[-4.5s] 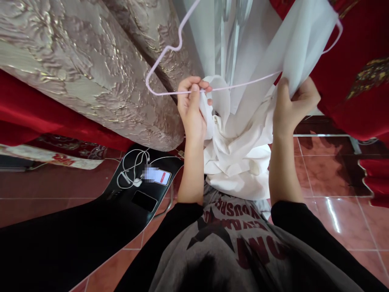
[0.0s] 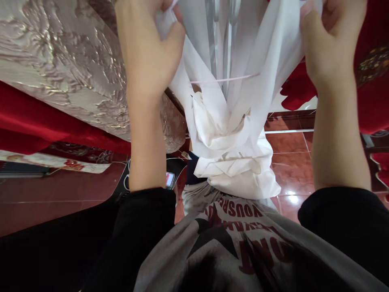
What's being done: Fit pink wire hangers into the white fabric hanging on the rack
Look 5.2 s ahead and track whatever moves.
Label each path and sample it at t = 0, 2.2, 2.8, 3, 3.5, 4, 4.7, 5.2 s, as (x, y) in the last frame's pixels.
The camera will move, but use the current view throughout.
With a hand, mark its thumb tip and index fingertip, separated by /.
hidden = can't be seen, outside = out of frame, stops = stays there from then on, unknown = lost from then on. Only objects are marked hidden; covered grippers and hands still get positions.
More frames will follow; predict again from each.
pink wire hanger: (234, 79) (236, 87) (235, 85) (231, 87) (231, 89) (236, 85) (239, 87) (240, 88)
white fabric garment: (234, 134) (231, 144) (230, 142) (229, 141) (229, 147) (237, 140) (238, 144) (239, 140)
left hand: (149, 21)/(150, 15) (207, 90)/(192, 84) (174, 46)/(182, 41) (111, 50)/(117, 18) (173, 104)/(175, 98) (191, 90)/(199, 93) (190, 90)/(196, 94) (189, 89)/(196, 92)
right hand: (302, 8)/(296, 32) (216, 94)/(209, 93) (217, 92)/(213, 95) (215, 91)/(210, 94) (215, 93)/(209, 93) (302, 85)/(340, 58) (267, 99)/(275, 87) (282, 71)/(279, 85)

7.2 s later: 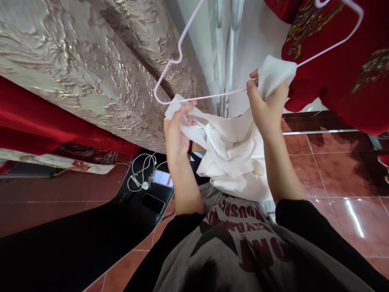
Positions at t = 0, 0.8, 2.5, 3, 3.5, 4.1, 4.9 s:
pink wire hanger: (243, 90) (243, 92) (243, 78) (235, 81) (238, 87) (240, 88) (230, 90)
white fabric garment: (234, 146) (235, 142) (237, 135) (234, 137) (235, 140) (233, 141) (234, 149)
left hand: (184, 102)/(186, 107) (187, 41)/(177, 68) (186, 68)/(158, 65) (201, 85)/(167, 57) (213, 97)/(203, 91) (140, 57)/(157, 43) (195, 91)/(198, 97)

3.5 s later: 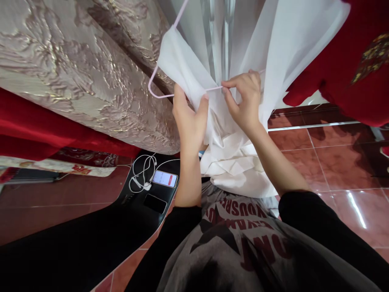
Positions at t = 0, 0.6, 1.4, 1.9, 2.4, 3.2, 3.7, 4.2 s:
pink wire hanger: (234, 83) (235, 83) (225, 86) (229, 85) (231, 84) (231, 87) (236, 85) (232, 85)
white fabric garment: (232, 138) (231, 138) (232, 146) (237, 143) (238, 141) (237, 139) (241, 137) (232, 146)
left hand: (209, 95)/(197, 88) (129, 56)/(144, 39) (188, 89)/(192, 95) (187, 91)/(194, 98) (190, 90)/(194, 99) (186, 92)/(192, 100) (184, 92)/(188, 101) (201, 98)/(203, 97)
right hand: (220, 92)/(223, 88) (220, 91)/(220, 91) (219, 101)/(213, 93) (263, 94)/(275, 80) (281, 93)/(276, 90) (267, 87)/(267, 92) unknown

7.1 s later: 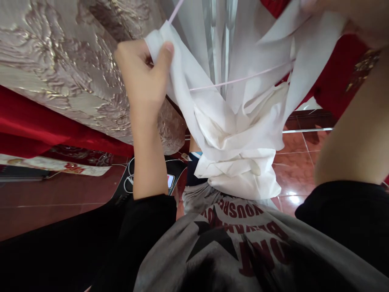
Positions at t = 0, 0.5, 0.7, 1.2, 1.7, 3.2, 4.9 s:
pink wire hanger: (243, 79) (249, 77) (243, 72) (239, 81) (236, 83) (236, 89) (233, 90)
white fabric garment: (238, 136) (236, 139) (234, 137) (230, 142) (233, 149) (237, 145) (234, 147)
left hand: (174, 49)/(154, 77) (168, 77)/(157, 58) (182, 76)/(180, 44) (141, 67)/(147, 39) (182, 98)/(182, 81) (188, 88)/(189, 77) (195, 91)/(197, 85)

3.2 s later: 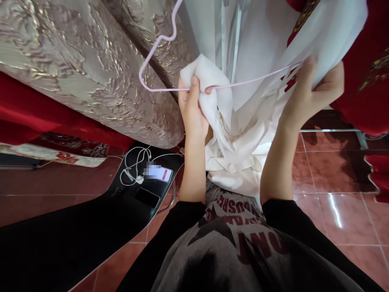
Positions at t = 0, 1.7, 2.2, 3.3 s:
white fabric garment: (242, 142) (239, 143) (239, 142) (231, 137)
left hand: (194, 77)/(197, 65) (202, 81)/(205, 74) unknown
right hand: (313, 63)/(304, 82) (251, 69)/(247, 75) (264, 68)/(262, 69) (253, 71)/(250, 76)

